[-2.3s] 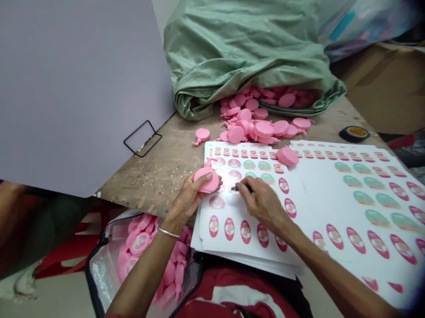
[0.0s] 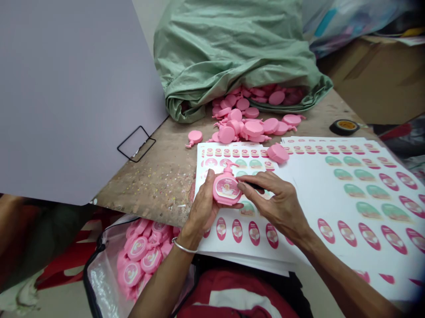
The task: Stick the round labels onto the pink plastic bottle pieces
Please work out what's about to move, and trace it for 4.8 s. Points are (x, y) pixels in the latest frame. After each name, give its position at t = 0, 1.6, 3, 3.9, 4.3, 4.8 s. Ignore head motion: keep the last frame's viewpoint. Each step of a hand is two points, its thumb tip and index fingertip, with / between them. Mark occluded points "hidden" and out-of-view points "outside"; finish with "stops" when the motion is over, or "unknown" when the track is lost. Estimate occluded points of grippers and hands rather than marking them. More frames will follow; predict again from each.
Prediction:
pink plastic bottle piece: (226, 189) hidden (176, 163) stops
pink plastic bottle piece: (278, 154) (280, 151) (215, 176) (224, 185) stops
small black blade tool: (253, 185) (292, 145) (242, 187) (250, 180) stops
round pink label: (227, 188) hidden (176, 162) stops
right hand: (239, 185)/(236, 179) (272, 153)/(287, 144) (236, 186)/(241, 187) (237, 181)/(233, 174) stops

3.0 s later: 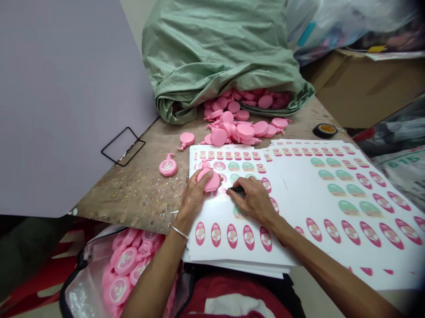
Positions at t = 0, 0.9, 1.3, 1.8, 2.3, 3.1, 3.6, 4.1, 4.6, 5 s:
pink plastic bottle piece: (209, 180) (219, 191) (220, 192) (220, 192) (219, 192) (183, 189) (167, 188) stops
pink plastic bottle piece: hidden hidden hidden hidden hidden hidden (218, 173) (198, 173) (199, 173) (202, 179)
small black blade tool: (236, 190) (244, 185) (246, 186) (246, 188) (246, 187) (267, 139) (228, 193) (215, 186) (215, 189) (238, 175)
round pink label: (223, 192) (220, 190) (220, 191) (220, 192) (220, 191) (182, 188) (167, 187) stops
round pink label: (202, 191) (202, 191) (202, 191) (202, 191) (202, 191) (202, 191) (202, 191) (202, 191) (202, 191) (215, 180)
left hand: (214, 171)/(212, 170) (205, 168)/(228, 173) stops
right hand: (230, 189)/(234, 191) (232, 186)/(227, 179) (232, 188)/(229, 181) (233, 188)/(229, 181) (233, 187)/(229, 180) (247, 143)/(256, 133) (230, 182)/(221, 174) (214, 185)/(215, 187) (208, 191)/(214, 191) (224, 180)/(222, 174)

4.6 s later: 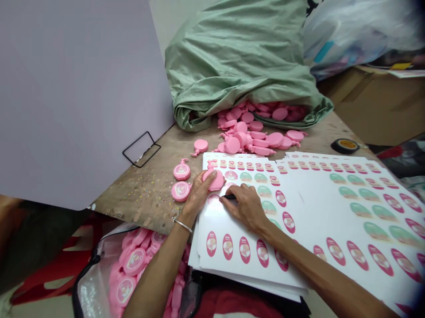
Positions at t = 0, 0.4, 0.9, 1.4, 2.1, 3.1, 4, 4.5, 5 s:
pink plastic bottle piece: (214, 179) (219, 185) (241, 199) (240, 199) (240, 199) (187, 193) (191, 183) stops
pink plastic bottle piece: hidden hidden hidden hidden hidden hidden hidden (251, 201) (206, 177)
small black blade tool: (228, 197) (256, 184) (271, 195) (271, 196) (270, 195) (288, 155) (264, 149) (258, 218) (244, 180)
round pink label: (214, 198) (231, 187) (240, 198) (240, 199) (240, 198) (187, 194) hidden hidden hidden
left hand: (217, 172)/(216, 173) (223, 173)/(226, 172) (226, 175)/(249, 183) (227, 176)/(247, 181) (225, 173)/(249, 181) (191, 183)/(190, 185) (221, 182)/(223, 189) (246, 210)/(253, 186) (216, 172)/(212, 168)
right hand: (222, 198)/(227, 199) (243, 187)/(240, 182) (257, 194)/(250, 186) (256, 196)/(251, 188) (256, 195)/(250, 188) (274, 157)/(277, 150) (263, 150)/(263, 147) (262, 209)/(247, 199) (241, 179)/(241, 182)

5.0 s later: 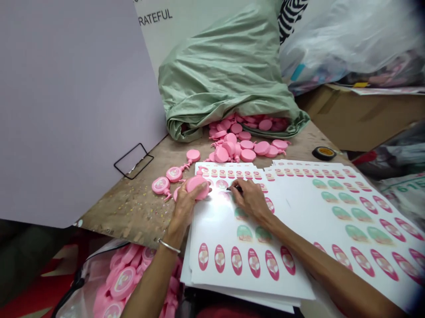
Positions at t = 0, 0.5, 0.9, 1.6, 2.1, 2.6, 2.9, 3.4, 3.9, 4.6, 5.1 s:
pink plastic bottle piece: (197, 187) (210, 186) (207, 185) (225, 200) (227, 199) (227, 199) (228, 199) (226, 199) (187, 197) (180, 185) (180, 185)
pink plastic bottle piece: hidden hidden hidden hidden hidden hidden hidden hidden hidden (233, 170) (199, 197)
small black blade tool: (234, 189) (237, 193) (239, 195) (247, 193) (249, 194) (249, 193) (249, 193) (247, 193) (256, 164) (255, 170) (229, 191)
round pink label: (222, 196) (222, 196) (223, 199) (225, 199) (226, 199) (226, 198) (227, 198) (224, 198) (187, 200) hidden hidden
left hand: (207, 182)/(203, 178) (212, 179)/(213, 180) (210, 178)/(209, 176) (211, 183)/(226, 185) (213, 183)/(228, 185) (213, 183)/(229, 185) (212, 183)/(228, 184) (232, 194)/(229, 188) (190, 191)/(189, 193) (202, 180)/(215, 190) (205, 190)/(203, 187)
right hand: (231, 188)/(232, 190) (233, 192)/(234, 194) (231, 193)/(237, 194) (235, 194)/(232, 190) (236, 194)/(232, 190) (235, 194)/(232, 189) (236, 194)/(232, 189) (237, 192)/(237, 184) (242, 164)/(246, 159) (245, 177)/(241, 171) (227, 188)/(227, 189)

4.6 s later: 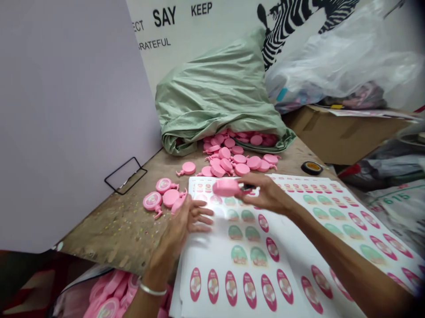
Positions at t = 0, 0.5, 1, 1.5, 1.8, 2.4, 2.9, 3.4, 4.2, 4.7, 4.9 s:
pink plastic bottle piece: (226, 187) (191, 215) (191, 203) stops
small black blade tool: (247, 187) (222, 209) (214, 210) (215, 209) (215, 209) (214, 209) (214, 209) (215, 211) (210, 213) (213, 209) (211, 212)
left hand: (194, 198)/(208, 208) (198, 208)/(196, 205) (194, 194)/(195, 194) stops
right hand: (237, 194)/(233, 188) (220, 205)/(221, 206) (212, 209)/(214, 212) (212, 207)/(213, 210) (211, 208)/(212, 211) (211, 208)/(212, 210) (212, 209)/(211, 212) (214, 211)/(214, 213) (207, 213)/(211, 215) (208, 209)/(213, 208) (203, 212)/(209, 213)

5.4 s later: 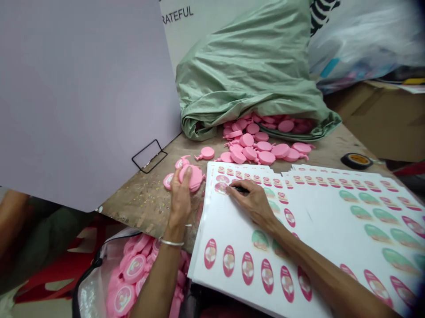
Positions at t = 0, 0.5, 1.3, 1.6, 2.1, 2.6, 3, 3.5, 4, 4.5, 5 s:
pink plastic bottle piece: (191, 178) (223, 229) (239, 219) (239, 218) (238, 219) (237, 218) (237, 217) (236, 219) (240, 227) (188, 188) (186, 187)
pink plastic bottle piece: hidden hidden hidden hidden hidden hidden hidden hidden hidden (253, 157) (230, 187)
small black blade tool: (239, 188) (241, 178) (263, 217) (262, 217) (262, 218) (261, 217) (261, 217) (265, 199) (270, 186) (256, 154) (242, 207)
round pink label: (221, 187) (221, 181) (241, 218) (240, 216) (240, 217) (239, 216) (239, 215) (236, 218) (240, 226) (190, 188) (186, 185)
left hand: (195, 170)/(195, 165) (228, 221)/(229, 217) (228, 200)/(242, 199) (227, 199)/(240, 198) (226, 198)/(240, 198) (222, 196)/(239, 197) (221, 195)/(241, 198) (246, 220)/(242, 207) (250, 239)/(246, 215) (191, 179)/(189, 183) (215, 179)/(234, 187)
right hand: (230, 187)/(230, 189) (228, 178)/(230, 182) (250, 219)/(247, 210) (249, 217)/(247, 209) (248, 217)/(247, 209) (248, 215)/(246, 208) (248, 215)/(246, 207) (270, 207)/(263, 192) (248, 193)/(257, 178) (247, 157)/(253, 156) (243, 196)/(232, 189)

